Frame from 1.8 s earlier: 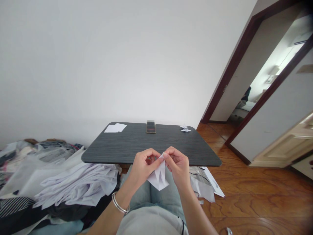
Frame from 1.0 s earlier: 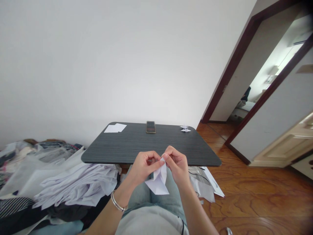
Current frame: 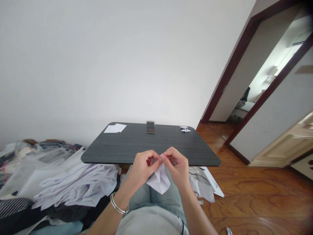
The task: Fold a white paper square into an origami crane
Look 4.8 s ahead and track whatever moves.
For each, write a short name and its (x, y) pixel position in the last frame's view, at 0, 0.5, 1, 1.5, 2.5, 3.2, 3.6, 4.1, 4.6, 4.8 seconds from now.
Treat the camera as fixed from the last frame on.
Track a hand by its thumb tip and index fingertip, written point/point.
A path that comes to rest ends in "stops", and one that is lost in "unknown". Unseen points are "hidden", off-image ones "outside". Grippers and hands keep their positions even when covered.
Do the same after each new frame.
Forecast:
white folded origami paper: (159, 179) (157, 180) (158, 173) (158, 164) (160, 159) (157, 156) (158, 154) (159, 156) (157, 149) (157, 148)
left hand: (162, 159)/(160, 165) (164, 162)/(159, 167) (161, 157)/(158, 161) (157, 154)/(159, 156) (157, 157)/(160, 156) (161, 157)/(157, 149) (164, 162)/(160, 154) (158, 150)/(156, 158) (160, 155)/(156, 155) (160, 154)/(156, 154)
right hand: (162, 155)/(162, 160) (163, 158)/(161, 161) (167, 152)/(162, 155) (160, 157)/(159, 155) (165, 154)/(163, 153) (162, 152)/(163, 159) (164, 150)/(165, 158) (162, 152)/(163, 159) (159, 154)/(159, 161) (158, 155)/(160, 161)

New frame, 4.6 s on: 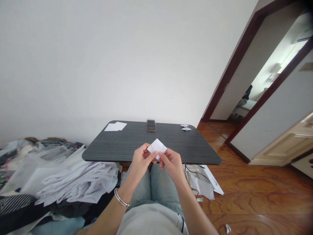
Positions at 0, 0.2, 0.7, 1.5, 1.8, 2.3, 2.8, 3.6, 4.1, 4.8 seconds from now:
left hand: (161, 152)/(156, 152) (160, 152)/(156, 152) (158, 151)/(155, 152) (156, 149)/(153, 151) (155, 149)/(152, 150) (155, 151)/(149, 140) (156, 153)/(155, 149) (155, 153)/(155, 149) stops
right hand: (159, 152)/(159, 158) (159, 152)/(160, 158) (160, 152)/(160, 158) (160, 151)/(160, 156) (161, 152)/(158, 154) (160, 153)/(159, 155) (162, 152)/(162, 152) (161, 152)/(161, 154) stops

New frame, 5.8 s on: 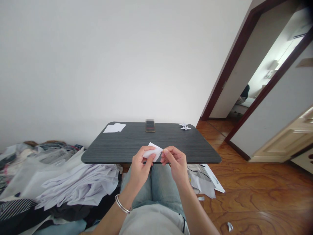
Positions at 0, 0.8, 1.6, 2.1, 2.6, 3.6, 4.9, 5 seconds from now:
left hand: (155, 154)/(154, 151) (154, 154)/(155, 151) (154, 155)/(155, 151) (156, 154)/(156, 151) (156, 154)/(156, 151) (155, 155)/(155, 151) (150, 150)/(153, 159) (154, 151)/(155, 154)

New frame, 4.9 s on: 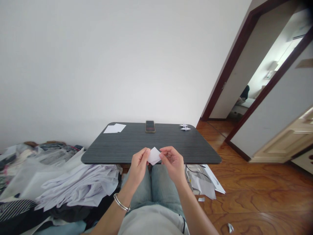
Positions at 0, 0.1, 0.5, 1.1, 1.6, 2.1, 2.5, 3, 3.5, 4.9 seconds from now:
white folded origami paper: (154, 156) (156, 154) (156, 154) (159, 157) (158, 157) (156, 158) (157, 160) (156, 161) (155, 163) (156, 158)
left hand: (150, 151)/(153, 160) (153, 152)/(155, 154) (154, 152)/(153, 148) (155, 154)/(154, 147) (155, 153)/(154, 147) (153, 153)/(155, 151) (154, 161)/(157, 156) (156, 169)/(158, 155) (153, 161)/(156, 161) (156, 154)/(153, 149)
right hand: (161, 154)/(161, 151) (162, 152)/(163, 150) (161, 153)/(162, 148) (162, 153)/(161, 150) (163, 152)/(161, 153) (161, 155)/(159, 154) (162, 156)/(160, 156) (160, 159)/(159, 157) (158, 161)/(158, 161) (157, 156)/(158, 158)

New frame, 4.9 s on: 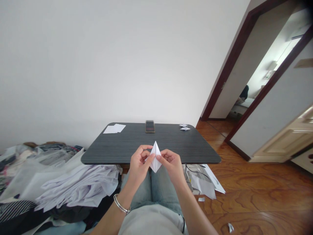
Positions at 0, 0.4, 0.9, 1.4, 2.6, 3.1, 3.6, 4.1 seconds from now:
white folded origami paper: (156, 158) (156, 158) (156, 159) (157, 160) (158, 161) (158, 165) stops
left hand: (156, 154)/(153, 149) (153, 152)/(154, 151) (155, 152)/(153, 157) (157, 154)/(154, 150) (158, 156)/(156, 150) (162, 162)/(160, 155) (163, 164)/(161, 154) (161, 158)/(157, 162)
right hand: (157, 156)/(158, 158) (157, 155)/(160, 160) (158, 155)/(161, 160) (159, 154)/(161, 160) (161, 152)/(163, 156) (163, 149)/(164, 155) (161, 154)/(160, 156) (163, 149)/(159, 154)

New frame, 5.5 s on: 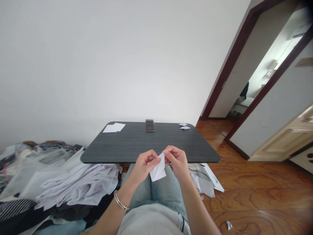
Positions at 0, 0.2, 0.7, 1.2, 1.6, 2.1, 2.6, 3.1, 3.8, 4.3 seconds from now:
left hand: (162, 158)/(157, 163) (162, 157)/(158, 163) (164, 159)/(160, 164) (165, 162)/(160, 166) (165, 162)/(160, 166) (165, 163)/(160, 167) (166, 163)/(162, 167) stops

